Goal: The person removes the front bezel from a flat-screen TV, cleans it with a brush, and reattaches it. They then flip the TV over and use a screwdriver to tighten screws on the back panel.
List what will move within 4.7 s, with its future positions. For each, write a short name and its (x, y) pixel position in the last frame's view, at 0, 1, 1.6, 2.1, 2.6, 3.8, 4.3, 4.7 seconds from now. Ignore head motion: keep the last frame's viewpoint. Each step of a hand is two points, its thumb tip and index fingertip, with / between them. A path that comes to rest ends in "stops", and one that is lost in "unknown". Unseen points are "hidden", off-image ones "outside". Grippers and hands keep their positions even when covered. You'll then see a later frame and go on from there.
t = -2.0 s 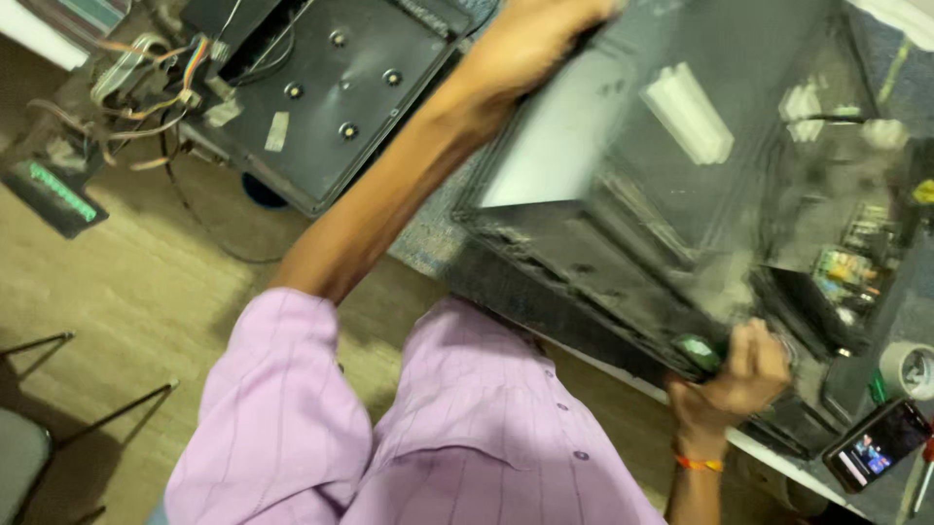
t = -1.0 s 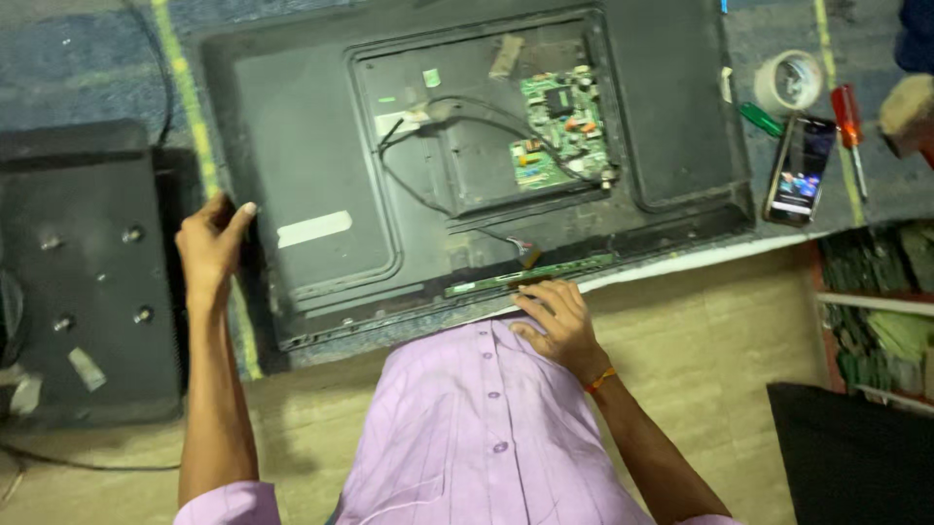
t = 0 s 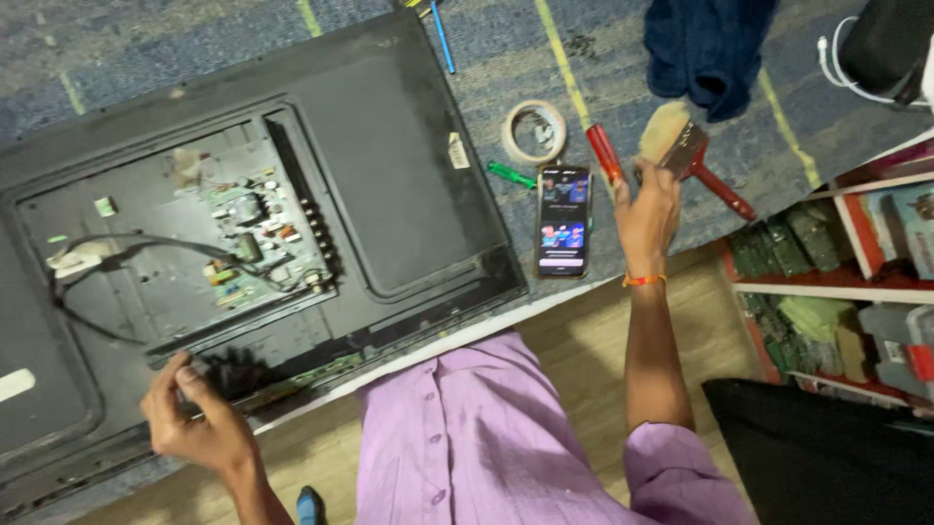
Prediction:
roll of clear tape: (534, 131) (507, 43) stops
bunch of small dark screws: (540, 137) (540, 137) (540, 137) (540, 137) hidden (491, 180) (482, 194) hidden
left hand: (190, 369)/(190, 358) (346, 290)/(350, 281) (401, 266)/(404, 255) (416, 266)/(418, 255) (458, 250)/(460, 240) (480, 162)/(506, 154) (479, 168)/(505, 163) (475, 179)/(492, 183)
right hand: (616, 186)/(632, 164) (545, 58)/(546, 56) (532, 151)/(549, 143) (551, 140)/(539, 113) (546, 145)/(537, 135) (519, 161)/(515, 145) (526, 151)/(525, 140) (595, 146)/(602, 132)

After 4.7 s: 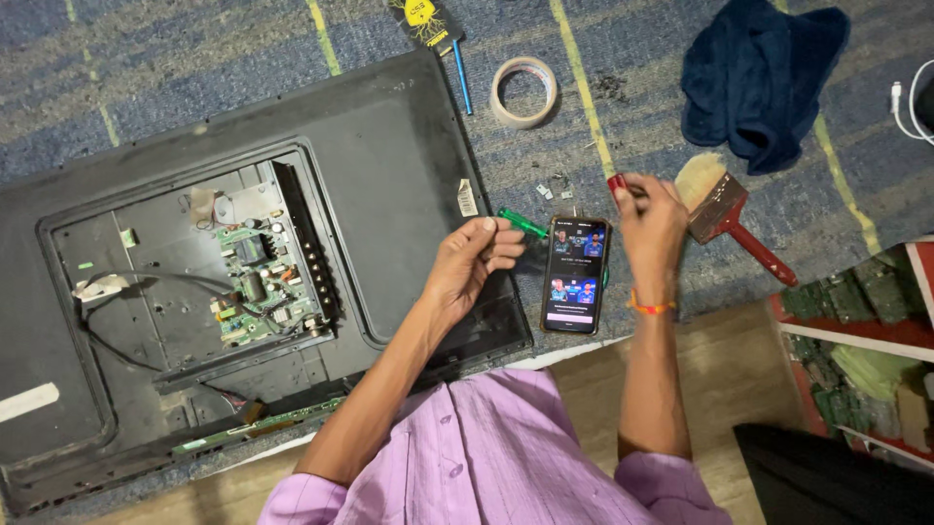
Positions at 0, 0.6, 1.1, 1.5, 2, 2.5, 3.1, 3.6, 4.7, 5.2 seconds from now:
red-handled screwdriver: (630, 211) (661, 192) (534, 250) (542, 252) (561, 253) (551, 260) (576, 244) (594, 225) (704, 142) (709, 140)
left hand: (487, 223)/(506, 226) (451, 250)/(460, 241) (429, 245)/(447, 248) (437, 244)/(454, 252) (452, 243)/(468, 250) (446, 239)/(464, 249) (416, 239)/(470, 244) (409, 237)/(467, 227) (451, 258)/(471, 257) (440, 256)/(462, 246)
right hand: (620, 193)/(628, 178) (643, 217)/(659, 200) (496, 250)/(526, 214) (502, 253)/(531, 220) (521, 254)/(550, 226) (512, 259)/(537, 236) (520, 246)/(523, 237) (553, 230)/(553, 220) (659, 148)/(656, 140) (660, 146)/(654, 142)

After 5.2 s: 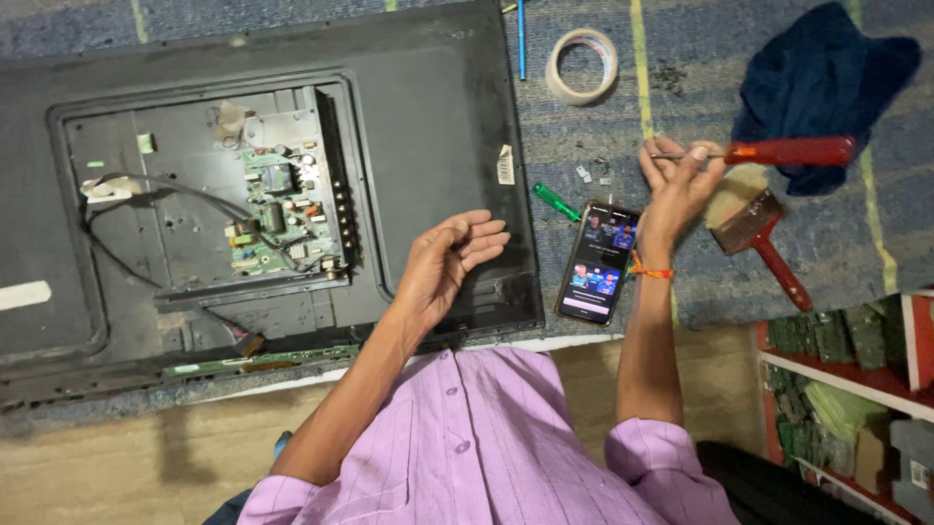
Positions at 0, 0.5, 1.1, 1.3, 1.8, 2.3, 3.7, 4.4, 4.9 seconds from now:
red-handled screwdriver: (754, 152) (660, 207) (607, 217) (604, 221) (547, 261) (533, 265) (601, 127) (553, 130) (551, 134)
bunch of small dark screws: hidden hidden hidden hidden (451, 233) (449, 232) hidden (438, 250) (436, 248)
left hand: (463, 222)/(486, 217) (443, 203)/(478, 216) (451, 210)/(467, 200) (442, 206)/(464, 193) (438, 203)/(469, 192) (436, 202)/(471, 192) (441, 213)/(469, 214) (429, 211)/(465, 217) (433, 221)/(462, 215)
right hand: (702, 151)/(695, 146) (595, 203)/(589, 195) (539, 212)/(533, 205) (537, 213)/(531, 207) (486, 242)/(485, 232) (474, 245)/(476, 235) (556, 146)/(550, 143) (528, 154)/(533, 141) (529, 153)/(534, 140)

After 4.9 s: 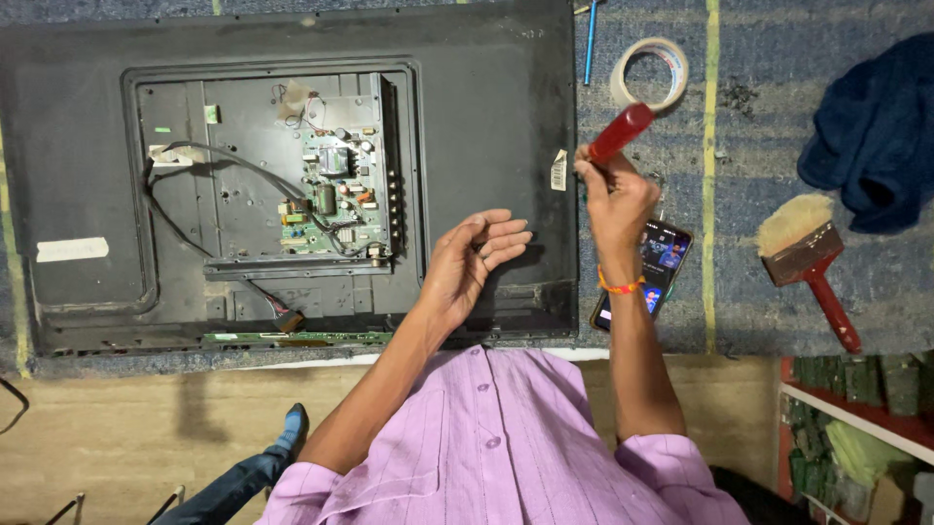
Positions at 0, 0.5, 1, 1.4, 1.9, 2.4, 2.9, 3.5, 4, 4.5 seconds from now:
red-handled screwdriver: (607, 143) (605, 140) (615, 139) (615, 155) (657, 171) (610, 208) (611, 209) (652, 38) (621, 32) (624, 17)
left hand: (478, 218)/(507, 216) (487, 218)/(515, 217) (489, 223)/(507, 220) (487, 217)/(507, 227) (476, 200)/(496, 228) (481, 195)/(507, 218) (480, 194)/(514, 222) (481, 208)/(514, 223) (464, 203)/(503, 212) (465, 205)/(504, 213)
right hand: (581, 160)/(589, 147) (575, 158)/(583, 152) (576, 155)/(579, 153) (583, 164)/(581, 156) (579, 168)/(580, 165) (532, 208)/(532, 200) (537, 203)/(536, 195) (605, 57)/(598, 60) (588, 58)/(590, 59) (578, 56)/(590, 43)

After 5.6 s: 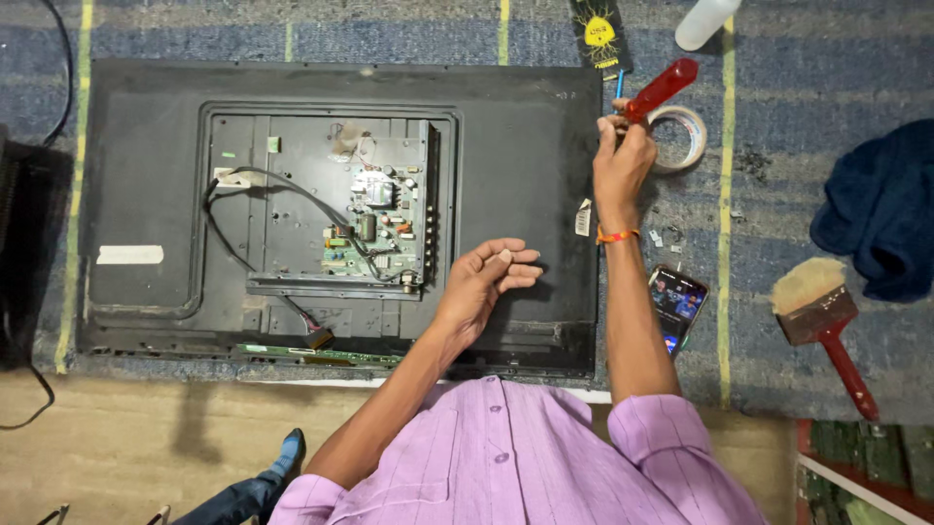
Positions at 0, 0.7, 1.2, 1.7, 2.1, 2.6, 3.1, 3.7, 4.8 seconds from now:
red-handled screwdriver: (647, 102) (654, 116) (616, 217) (650, 227) (581, 202) (635, 224) (599, 243) (610, 247) (681, 279)
bunch of small dark screws: hidden hidden hidden (500, 257) (521, 272) hidden hidden hidden hidden
left hand: (505, 252)/(520, 249) (494, 229)/(506, 228) (494, 224)/(511, 227) (471, 214)/(523, 222) (488, 222)/(547, 237) (498, 230)/(527, 227) (477, 246)/(503, 247) (512, 253)/(530, 233) (507, 250)/(502, 242)
right hand: (605, 119)/(613, 109) (608, 117)/(613, 111) (549, 213)/(543, 212) (581, 221)/(572, 219) (567, 238)/(554, 233) (611, 250)/(593, 248) (575, 268)/(569, 265) (587, 271)/(579, 268) (643, 278)/(627, 275)

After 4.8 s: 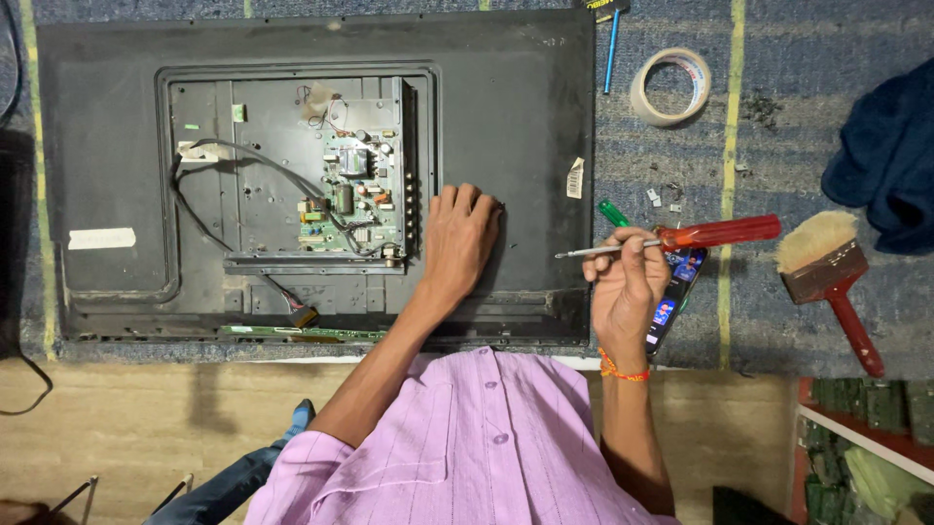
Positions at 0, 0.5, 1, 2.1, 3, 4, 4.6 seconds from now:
red-handled screwdriver: (679, 238) (652, 227) (622, 231) outside outside outside outside
left hand: (496, 214)/(490, 206) (486, 223)/(486, 215) (486, 214)/(500, 218) (490, 208)/(499, 209) (486, 223)/(496, 227) (479, 227)/(477, 227) (486, 228)/(482, 221)
right hand: (638, 238)/(622, 236) (580, 224)/(578, 215) (549, 227)/(551, 215) outside outside outside outside

